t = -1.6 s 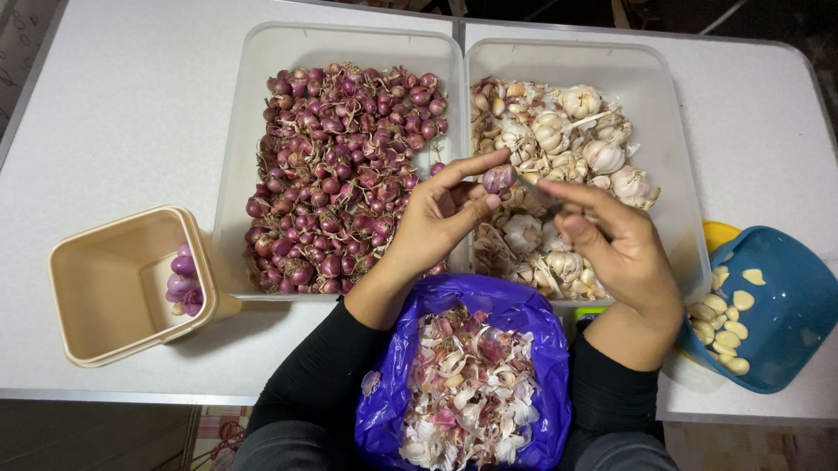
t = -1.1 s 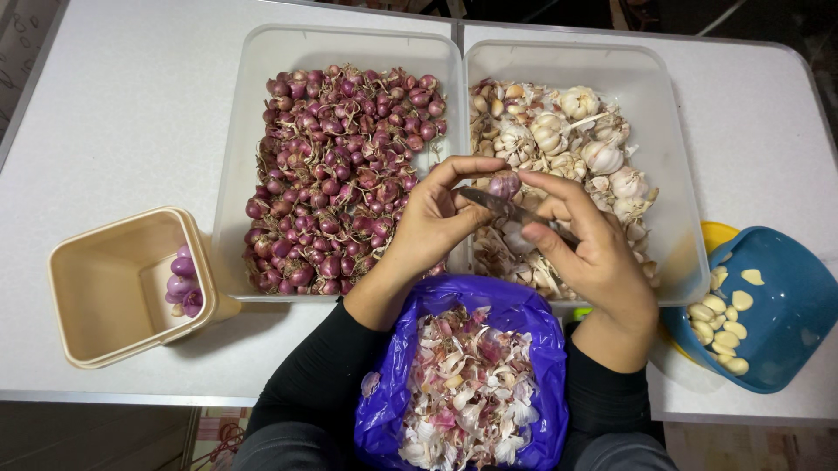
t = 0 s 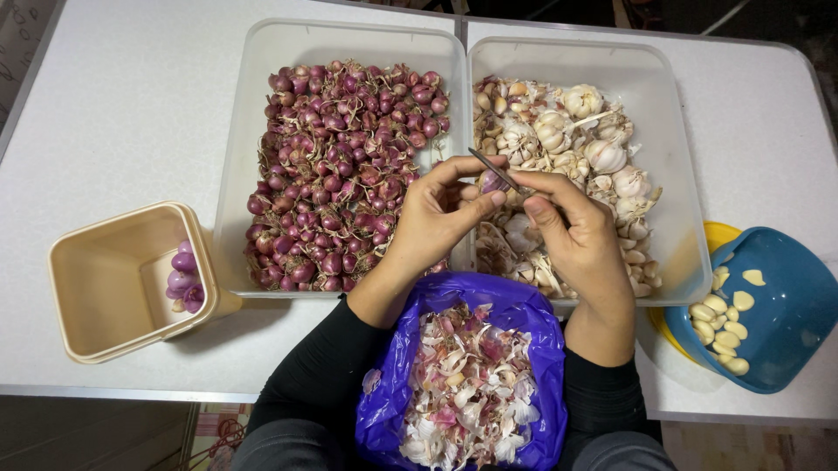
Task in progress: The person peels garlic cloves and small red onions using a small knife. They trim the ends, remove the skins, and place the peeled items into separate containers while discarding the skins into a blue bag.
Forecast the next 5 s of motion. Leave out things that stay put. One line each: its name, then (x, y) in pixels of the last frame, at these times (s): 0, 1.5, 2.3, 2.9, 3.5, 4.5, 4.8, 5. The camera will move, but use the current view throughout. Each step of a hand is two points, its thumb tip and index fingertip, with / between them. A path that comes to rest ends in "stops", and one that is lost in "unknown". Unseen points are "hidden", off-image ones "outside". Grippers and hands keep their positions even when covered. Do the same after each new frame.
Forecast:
small knife: (505, 177) (510, 186) (527, 220) (511, 205) (517, 183) (539, 148) (535, 191) (495, 302)
purple shallot: (494, 182) (493, 186) (496, 181) (502, 183) (500, 182) (508, 198) (494, 172) (490, 167)
left hand: (496, 200)/(498, 161) (495, 200)/(488, 177) (492, 198)/(492, 164) (495, 201)/(499, 165) (496, 201)/(493, 161) (501, 214)/(503, 180) (484, 194)/(479, 159) (482, 188)/(473, 153)
right hand: (525, 200)/(518, 176) (520, 209)/(518, 170) (544, 245)/(525, 211) (526, 226)/(528, 170) (536, 207)/(522, 175) (553, 178)/(553, 147) (560, 225)/(543, 189) (522, 308)/(493, 279)

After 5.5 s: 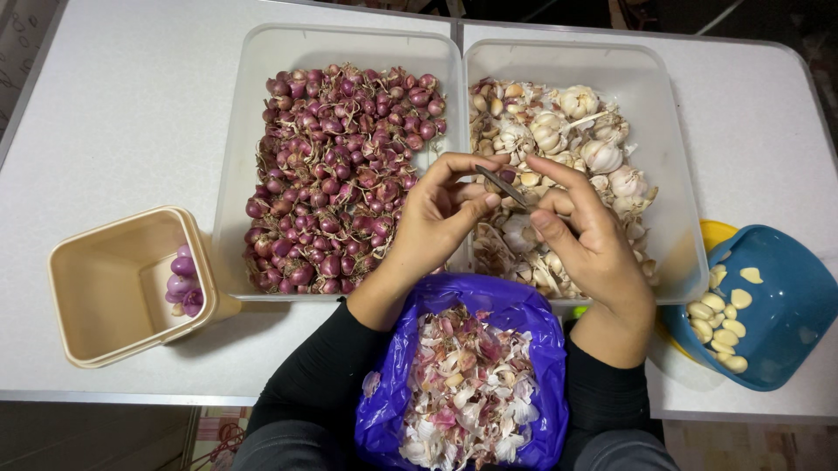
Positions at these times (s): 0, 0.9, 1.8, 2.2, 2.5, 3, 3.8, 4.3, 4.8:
small knife: (508, 190) (511, 178) (488, 288) (510, 197) (507, 193) (537, 159) (502, 190) (504, 183) (499, 189)
purple shallot: (501, 179) (495, 177) (489, 165) (504, 179) (502, 180) (492, 177) (487, 178) (484, 180) (462, 184)
left hand: (493, 197)/(489, 167) (493, 199)/(488, 163) (478, 178)/(485, 150) (494, 196)/(497, 165) (495, 199)/(499, 167) (485, 187)/(491, 162) (480, 182)/(486, 170) (488, 189)/(483, 172) (476, 183)/(473, 174)
right hand: (531, 216)/(530, 163) (527, 201)/(516, 170) (517, 294)/(487, 269) (522, 217)/(523, 165) (525, 211)/(520, 169) (557, 194)/(543, 165) (518, 213)/(516, 164) (522, 207)/(509, 163) (515, 213)/(510, 163)

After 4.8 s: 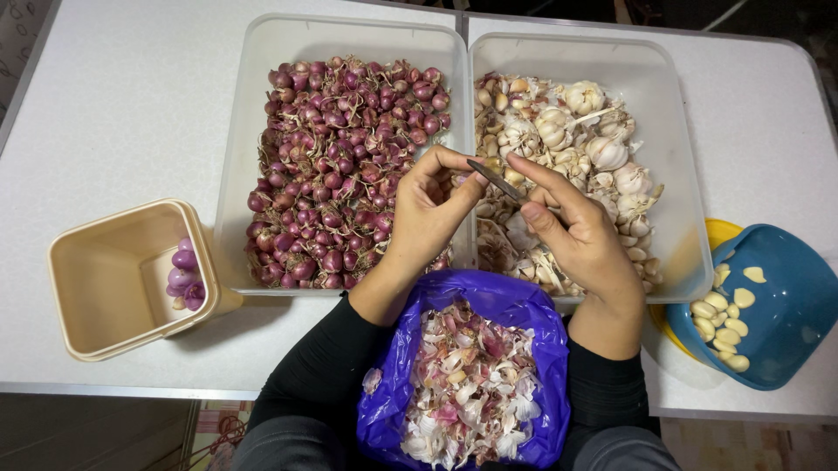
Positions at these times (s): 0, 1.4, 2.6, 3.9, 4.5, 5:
small knife: (503, 184) (496, 189) (497, 196) (483, 338) (482, 355) (488, 357)
purple shallot: (465, 179) hidden hidden (90, 248) hidden hidden
small brownish shallot piece: hidden (514, 190) (520, 201) hidden (219, 256) (429, 184)
left hand: (479, 178)/(477, 169) (494, 204)/(497, 188) (496, 211)/(505, 210) (125, 227)/(113, 221) (212, 267)/(213, 231) (422, 198)/(425, 167)
right hand: (519, 209)/(514, 158) (509, 208)/(509, 180) (516, 215)/(516, 190) (504, 347)/(488, 303) (506, 360)/(478, 335) (505, 373)/(469, 331)

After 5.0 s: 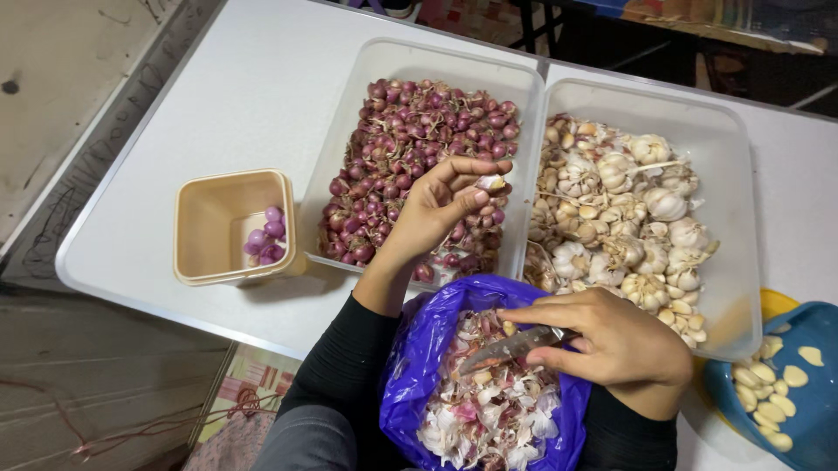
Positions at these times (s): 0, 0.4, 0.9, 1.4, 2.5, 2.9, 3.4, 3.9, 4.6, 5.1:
small knife: (519, 344) (510, 331) (539, 224) (531, 213) stops
small brownish shallot piece: (491, 183) (507, 189) (530, 211) (531, 204) (518, 200) (522, 207) (523, 210) (534, 221) (526, 211) (522, 212)
left hand: (483, 194)/(490, 168) (500, 193)/(506, 178) (514, 211)/(519, 200) (519, 216)/(513, 203) (513, 214)/(515, 189) (511, 208)/(514, 193) (511, 210)/(508, 203) (519, 220)/(517, 222) (514, 209)/(510, 205) (515, 212)/(504, 209)
right hand: (532, 361)/(505, 317) (520, 341)/(506, 307) (550, 245)/(548, 196) (547, 235)/(546, 201) (545, 239)/(544, 186) (542, 241)/(539, 198) (545, 241)/(537, 207) (548, 237)/(549, 226) (551, 241)/(538, 208) (542, 236)/(529, 200)

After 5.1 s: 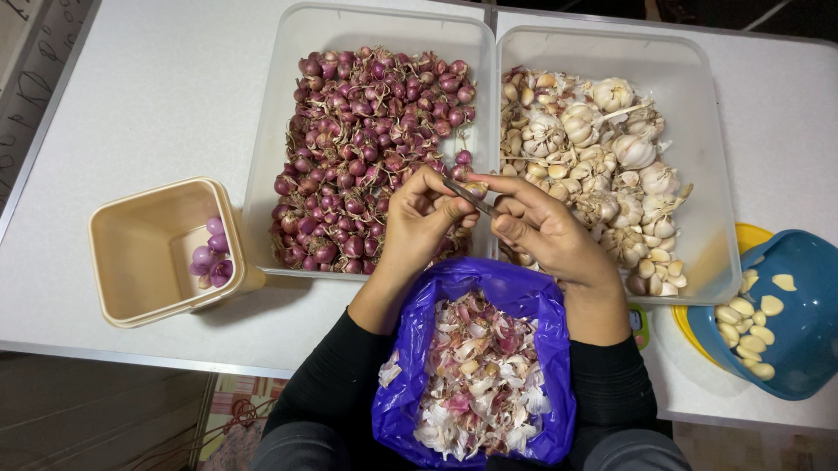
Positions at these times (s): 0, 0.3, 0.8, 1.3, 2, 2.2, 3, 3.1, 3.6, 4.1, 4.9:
small knife: (477, 201) (473, 198) (470, 181) (497, 174) (499, 344) (490, 331) (570, 256) (587, 229) (583, 148) (562, 180) (563, 158)
small brownish shallot piece: (475, 191) (481, 197) (483, 202) (478, 197) (166, 178) (172, 195) (192, 255) stops
cluster of garlic cloves: hidden hidden hidden hidden hidden hidden hidden hidden hidden (547, 177) (527, 162)
left hand: (464, 197)/(452, 194) (471, 204)/(461, 201) (479, 208)/(473, 201) (471, 204)/(476, 200) (137, 206)/(113, 191) (115, 251)/(100, 226) (405, 218)/(403, 198) (417, 214)/(417, 195) (408, 217)/(420, 197) (502, 207)/(513, 172) (530, 178)/(534, 139)
right hand: (495, 223)/(477, 182) (496, 221)/(483, 191) (495, 206)/(493, 198) (519, 210)/(513, 188) (512, 358)/(485, 316) (506, 344)/(485, 311) (551, 264)/(541, 251) (562, 242)/(561, 235) (569, 170)/(580, 164) (554, 190)/(568, 174) (530, 183)/(543, 149)

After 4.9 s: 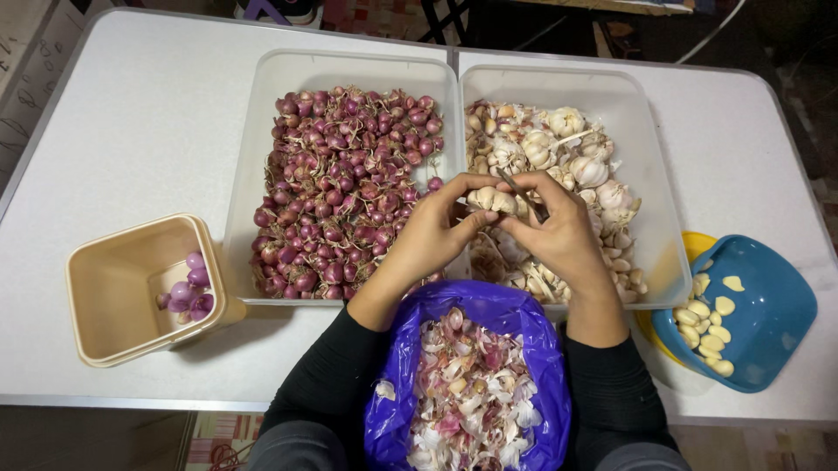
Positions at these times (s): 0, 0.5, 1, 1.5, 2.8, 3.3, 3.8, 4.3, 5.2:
small knife: (524, 195) (476, 216) (491, 195) (500, 185) (485, 200) (488, 192) (516, 188) (539, 173) (491, 184)
cluster of garlic cloves: (491, 200) (468, 183) (478, 180) (477, 177) (473, 181) (473, 182) (477, 181) (475, 176) (464, 178)
left hand: (494, 215)/(496, 179) (470, 199)/(474, 164) (477, 194)/(477, 160) (475, 190)/(478, 158) (478, 195)/(468, 165) (476, 196)/(476, 166) (479, 193)/(474, 164) (484, 197)/(471, 164) (478, 194)/(465, 164)
right hand: (496, 219)/(505, 188) (502, 232)/(491, 181) (509, 218)/(500, 175) (518, 210)/(505, 177) (503, 220)/(499, 174) (506, 213)/(497, 176) (526, 196)/(513, 169) (556, 199)/(553, 164) (505, 206)/(499, 168)

